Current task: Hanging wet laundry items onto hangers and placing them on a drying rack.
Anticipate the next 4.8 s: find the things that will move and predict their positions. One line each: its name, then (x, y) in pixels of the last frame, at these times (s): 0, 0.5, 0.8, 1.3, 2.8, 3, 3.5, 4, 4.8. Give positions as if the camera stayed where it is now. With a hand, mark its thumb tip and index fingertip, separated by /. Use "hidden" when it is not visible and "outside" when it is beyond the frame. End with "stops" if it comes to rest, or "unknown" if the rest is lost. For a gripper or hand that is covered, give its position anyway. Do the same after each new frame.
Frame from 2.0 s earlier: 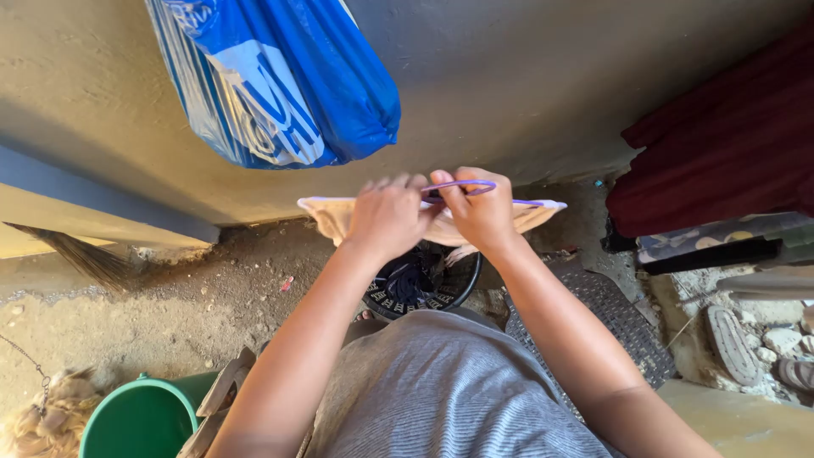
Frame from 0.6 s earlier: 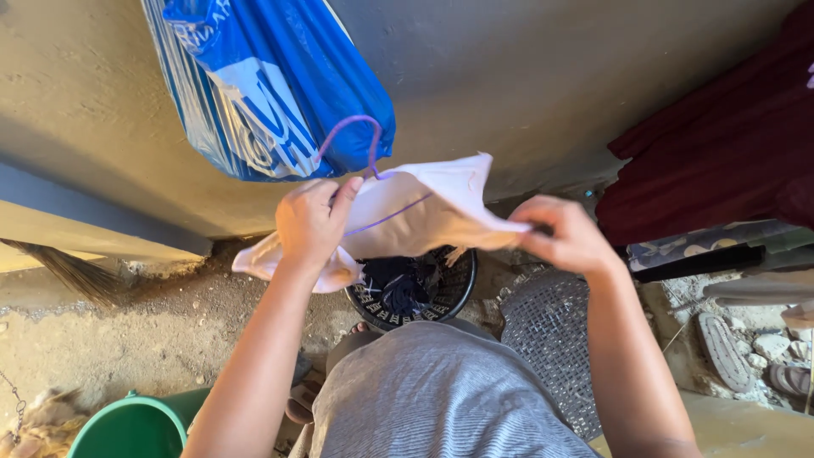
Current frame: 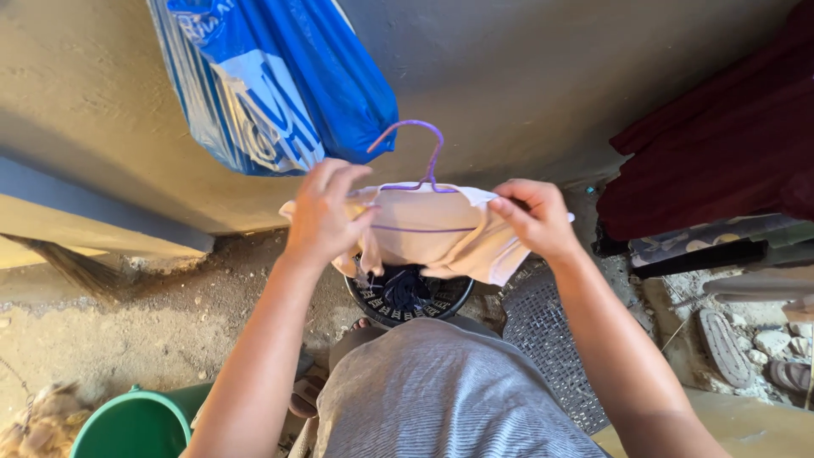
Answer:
peach long-sleeved top: (430, 234) (435, 219) (441, 221) (502, 215) outside outside outside outside outside
purple plastic hanger: (426, 195) (459, 184) (441, 199) (535, 148) outside outside outside hidden hidden
left hand: (377, 211)/(367, 173) (354, 200)/(347, 189) (422, 234)/(408, 186) (526, 140)/(502, 130) outside outside (768, 106)/(732, 100) (549, 215)/(537, 208) (432, 294)/(419, 292)
right hand: (493, 202)/(492, 202) (514, 190)/(516, 187) (502, 204)/(505, 199) (679, 236)/(682, 202) outside outside outside (689, 191)/(712, 179) (469, 283)/(468, 280)

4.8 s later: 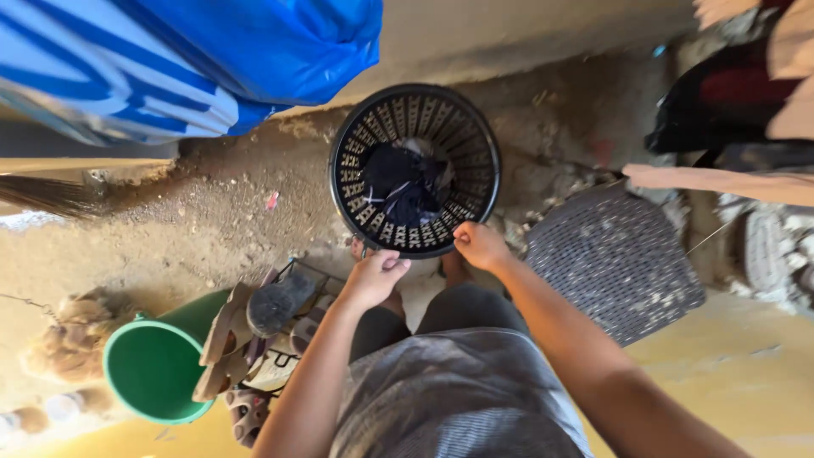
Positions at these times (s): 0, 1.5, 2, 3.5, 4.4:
green and white patterned garment: hidden (438, 139) (438, 139) (425, 159) (416, 181)
blue-purple patterned garment: hidden (416, 178) (422, 183) (386, 192) (386, 192)
left hand: (407, 263)/(396, 255) (435, 211)/(450, 198) (408, 199)/(404, 191) (445, 203)/(439, 190) (410, 207)/(417, 197)
right hand: (457, 241)/(458, 235) (450, 200)/(457, 201) (455, 198)/(462, 202) (451, 203)/(456, 204) (443, 205)/(446, 200)

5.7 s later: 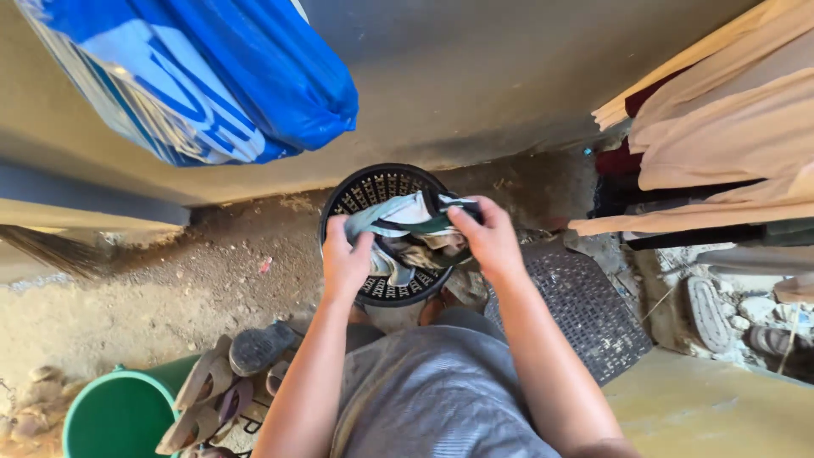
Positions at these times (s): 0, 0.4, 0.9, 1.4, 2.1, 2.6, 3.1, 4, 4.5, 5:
green and white patterned garment: (410, 232) (413, 212) (400, 228) (395, 259) (402, 233) (393, 245) (402, 242) (429, 271) (416, 252) (410, 243)
left hand: (371, 230)/(357, 219) (369, 205)/(356, 178) (372, 243)/(370, 216) (397, 278)/(387, 238) (386, 235)/(372, 231) (387, 225)/(382, 212) (371, 249)/(342, 198) (404, 262)/(393, 216) (387, 230)/(393, 243) (394, 229)/(410, 210)
right hand: (450, 212)/(451, 208) (495, 185)/(503, 186) (451, 206)/(440, 210) (389, 257)/(393, 237) (444, 226)/(442, 212) (415, 250)/(420, 212) (438, 226)/(429, 242) (462, 227)/(438, 251) (444, 233)/(449, 238) (435, 233)/(416, 240)

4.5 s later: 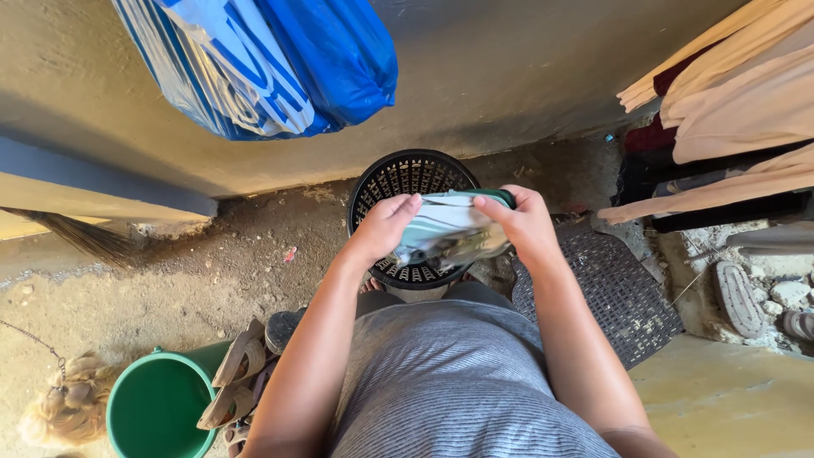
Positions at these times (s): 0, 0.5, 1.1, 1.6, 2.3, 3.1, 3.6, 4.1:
green and white patterned garment: (445, 226) (438, 219) (435, 217) (417, 201) (435, 207) (420, 222) (427, 232) (437, 224)
left hand: (423, 201)/(425, 215) (432, 197)/(446, 180) (379, 228)/(369, 229) (345, 195)/(322, 202) (426, 246)/(413, 237) (405, 181)/(399, 195) (429, 189)/(426, 190) (421, 230)/(420, 223)
right hand: (477, 203)/(481, 210) (461, 210)/(443, 217) (531, 179)/(504, 164) (501, 182)/(487, 168) (471, 217)/(467, 170) (462, 219)/(473, 177) (438, 225)/(441, 224) (458, 216)/(445, 207)

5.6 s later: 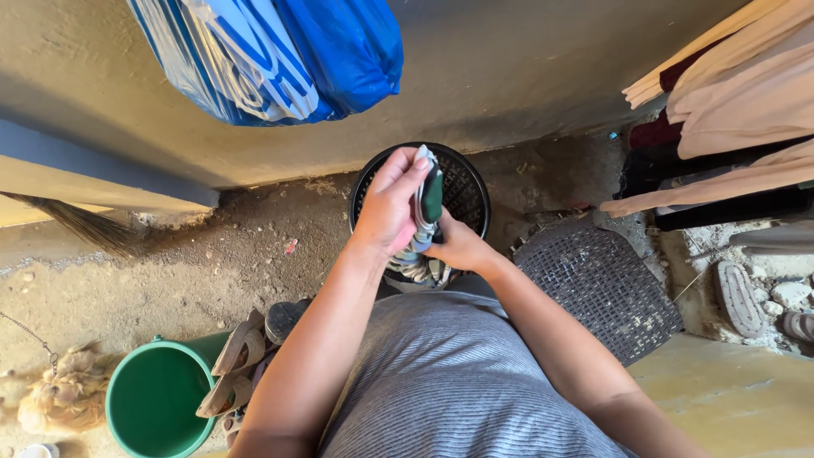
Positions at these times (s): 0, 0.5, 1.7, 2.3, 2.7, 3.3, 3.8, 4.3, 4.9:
green and white patterned garment: (425, 216) (439, 220) (446, 206) (428, 208) (425, 220) (413, 209) (420, 220) (377, 236) (299, 273)
left hand: (422, 162)/(429, 162) (419, 193)/(380, 180) (353, 207)/(350, 200) (371, 176)/(383, 173) (424, 184)/(408, 174) (364, 210)/(358, 198) (358, 189)/(356, 189) (328, 220)/(346, 221) (234, 262)/(258, 232)
right hand: (416, 246)/(420, 206) (451, 213)/(442, 202) (532, 181)/(525, 168) (480, 201)/(494, 175) (450, 212)/(450, 207) (459, 198)/(458, 196) (478, 191)/(473, 190) (413, 204)/(411, 201) (323, 265)/(315, 255)

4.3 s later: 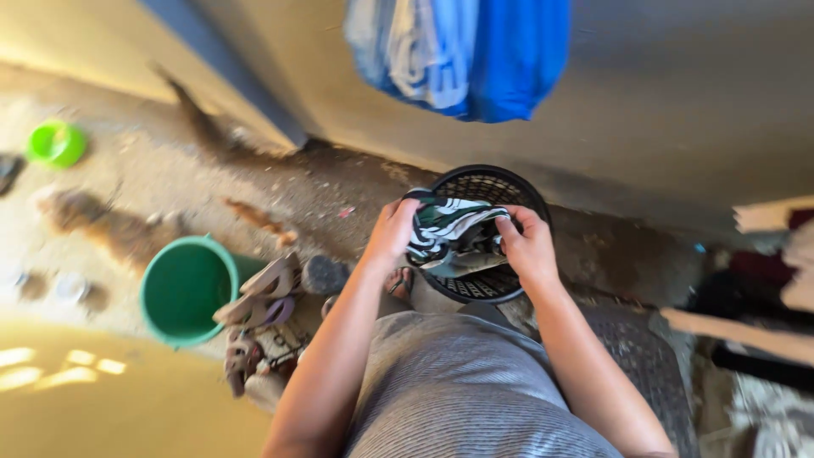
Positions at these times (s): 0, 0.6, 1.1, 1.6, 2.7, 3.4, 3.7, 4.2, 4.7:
green and white patterned garment: (452, 233) (376, 237) (370, 243) (383, 229) (397, 242) (399, 239) (397, 237) (396, 246) (393, 237)
left hand: (414, 202)/(427, 209) (337, 204)/(362, 187) (348, 218)/(361, 202) (335, 231)/(334, 217) (354, 235)/(359, 258) (368, 250)/(365, 230) (376, 253)/(363, 222) (380, 245)/(370, 252) (387, 250)/(363, 209)
right hand: (499, 217)/(496, 213) (395, 240)/(390, 229) (393, 245)/(389, 241) (416, 191)/(410, 198) (424, 188)/(422, 182) (419, 188)/(416, 185) (420, 188)/(416, 187) (416, 195)/(412, 194) (418, 198)/(415, 190)

